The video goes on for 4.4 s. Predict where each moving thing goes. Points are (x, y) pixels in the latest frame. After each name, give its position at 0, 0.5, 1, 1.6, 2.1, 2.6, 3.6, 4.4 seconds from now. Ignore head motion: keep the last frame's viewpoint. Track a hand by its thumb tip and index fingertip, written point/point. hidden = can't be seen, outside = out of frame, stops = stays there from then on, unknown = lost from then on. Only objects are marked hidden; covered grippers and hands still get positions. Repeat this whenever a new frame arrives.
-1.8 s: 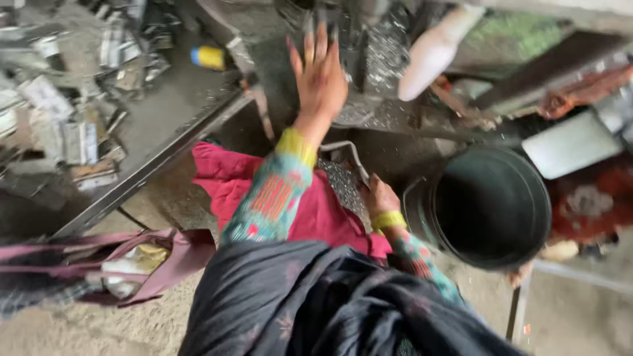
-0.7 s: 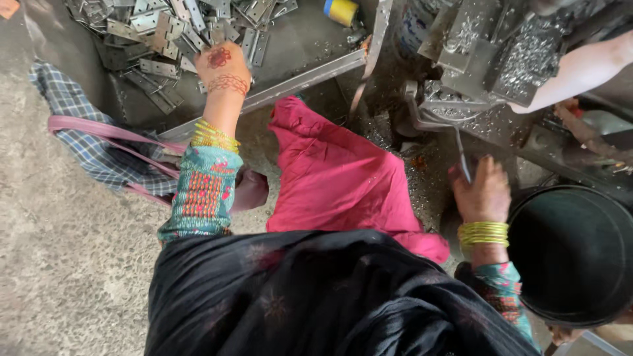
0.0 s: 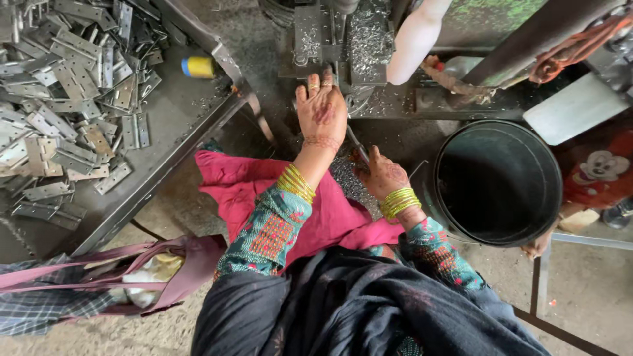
bent metal lever handle: (357, 144) (354, 152) (354, 152) (354, 144) (356, 137) (359, 131) (351, 155) (353, 153)
steel hinges: (333, 75) (331, 54) (329, 55) hidden hidden (344, 57) hidden hidden
left hand: (334, 92)/(329, 79) (323, 74)/(326, 63) (322, 72)/(321, 60) (329, 59)/(328, 61) (328, 49)/(327, 46) (341, 84)/(341, 61) (320, 72)/(319, 56) (310, 42)/(305, 24)
right hand: (354, 171)/(373, 149) (354, 173)/(367, 174) (359, 175)/(368, 176) (363, 169)/(377, 163) (366, 157)/(383, 136) (366, 130)/(386, 109) (356, 176)/(368, 174) (359, 177)/(370, 172)

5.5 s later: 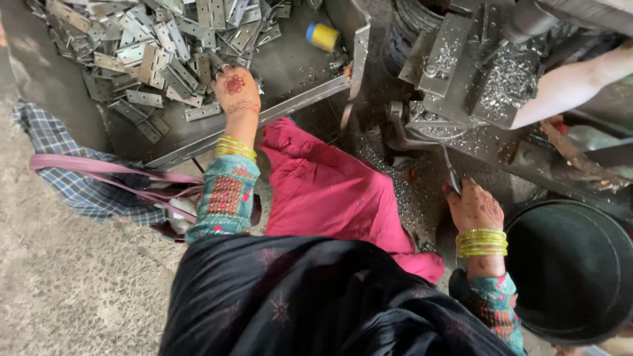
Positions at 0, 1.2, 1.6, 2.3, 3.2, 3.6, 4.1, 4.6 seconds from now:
bent metal lever handle: (447, 162) (463, 214) (454, 195) (440, 166) (430, 180) (441, 174) (430, 180) (433, 177)
steel hinges: (220, 69) (326, 83) (416, 163) (460, 85) (464, 82) hidden hidden hidden
left hand: (252, 79)/(234, 69) (313, 97)/(316, 84) (387, 165)/(394, 157) (449, 100)/(453, 85) (450, 96)/(453, 84) (454, 98)/(454, 90) (448, 91)/(454, 72) (464, 70)/(475, 42)
right hand: (446, 188)/(461, 190) (409, 169)/(421, 153) (419, 169)/(422, 158) (436, 192)/(455, 185) (424, 204)/(437, 206) (437, 194)/(450, 195) (424, 202)/(437, 208) (427, 204)/(442, 205)

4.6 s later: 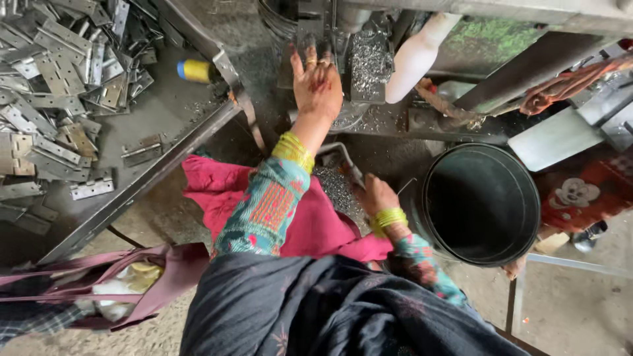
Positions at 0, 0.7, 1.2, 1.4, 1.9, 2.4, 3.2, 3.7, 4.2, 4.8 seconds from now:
bent metal lever handle: (349, 162) (345, 165) (358, 144) (357, 147) (346, 142) (348, 160) (349, 165) (353, 139) (349, 141) (345, 139)
steel hinges: hidden hidden (331, 105) (343, 64) hidden hidden hidden hidden hidden hidden
steel hinges: hidden hidden hidden hidden hidden hidden hidden hidden (113, 77) (138, 91)
left hand: (329, 62)/(329, 36) (324, 56)/(324, 36) (334, 115)/(335, 93) (343, 95)/(343, 74) (329, 91)/(326, 77) (324, 74)/(320, 59) (326, 71)/(322, 51) (135, 78)/(129, 59) (150, 106)/(135, 82) (133, 141)/(138, 119)
right hand: (353, 188)/(366, 184) (349, 189)/(360, 186) (370, 136)/(381, 127) (370, 138)/(383, 131) (361, 156)/(372, 141) (354, 183)/(365, 178) (349, 188)/(362, 185) (364, 132)/(380, 123) (361, 137)/(374, 126) (360, 143)/(370, 133)

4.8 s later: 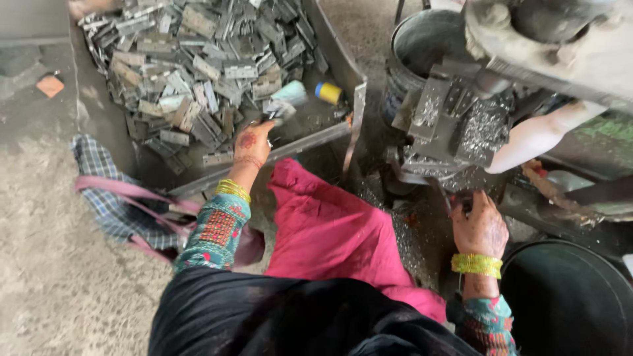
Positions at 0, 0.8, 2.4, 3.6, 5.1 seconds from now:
bent metal lever handle: (443, 195) (440, 203) (425, 213) (422, 217) (426, 210)
steel hinges: (284, 101) (418, 150) hidden hidden hidden
left hand: (263, 136)/(274, 121) (405, 150)/(408, 128) (413, 127)/(426, 111) (440, 129)/(444, 114) (441, 134)/(439, 120)
right hand: (458, 203)/(470, 197) (450, 218)/(466, 210) (421, 234)/(438, 230) (418, 241)/(428, 243) (426, 236)/(437, 239)

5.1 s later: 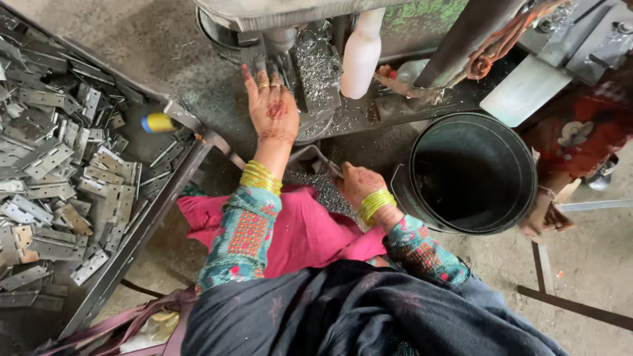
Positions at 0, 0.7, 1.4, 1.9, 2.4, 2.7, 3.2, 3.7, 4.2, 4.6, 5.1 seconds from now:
bent metal lever handle: (325, 162) (312, 148) hidden hidden hidden (334, 172) stops
steel hinges: hidden (285, 106) (313, 162) (314, 167) (320, 174) (331, 194) (331, 197) (332, 198) (332, 199) (431, 214) outside
left hand: (284, 93)/(275, 80) (293, 137)/(281, 110) (314, 172)/(307, 163) (309, 179)/(304, 164) (323, 186)/(322, 163) (327, 202)/(329, 187) (323, 207)/(325, 191) (327, 207)/(325, 189) (322, 206)/(320, 187) (424, 211)/(433, 165) outside
right hand: (338, 185)/(348, 180) (323, 160)/(333, 146) (333, 168)/(336, 158) (330, 169)/(337, 150) (335, 168)/(352, 145) (505, 117)/(483, 116) outside outside outside outside outside

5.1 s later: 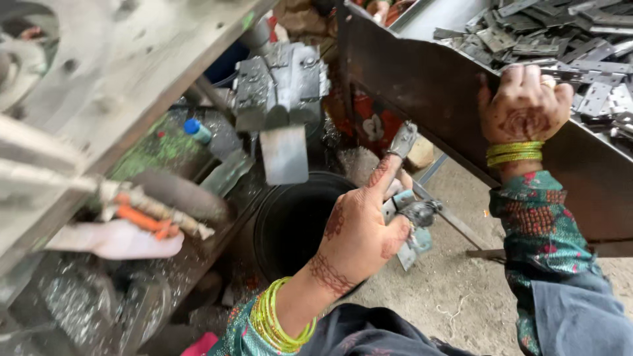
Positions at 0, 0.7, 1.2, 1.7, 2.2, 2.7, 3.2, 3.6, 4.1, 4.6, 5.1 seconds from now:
steel hinges: (410, 229) (405, 223) (396, 194) (429, 214) (403, 212) (384, 216) (371, 219) (363, 221) (315, 277) (267, 334) outside
left hand: (405, 218)/(402, 146) (392, 228)/(393, 166) (385, 199)/(369, 131) (412, 226)/(430, 168) (389, 226)/(385, 160) (404, 184)/(408, 163) (389, 209)/(380, 215) (364, 200)/(361, 163) (398, 194)/(402, 182) (259, 319)/(267, 301) outside
right hand: (489, 85)/(508, 88) (496, 95)/(507, 100) (493, 91)/(508, 94) (496, 87)/(509, 90) (497, 87)/(511, 87) (502, 83)/(522, 83) (504, 86)/(515, 88) (494, 79)/(512, 82) (510, 82)/(515, 83) (495, 75)/(510, 81) (284, 236)/(274, 225)

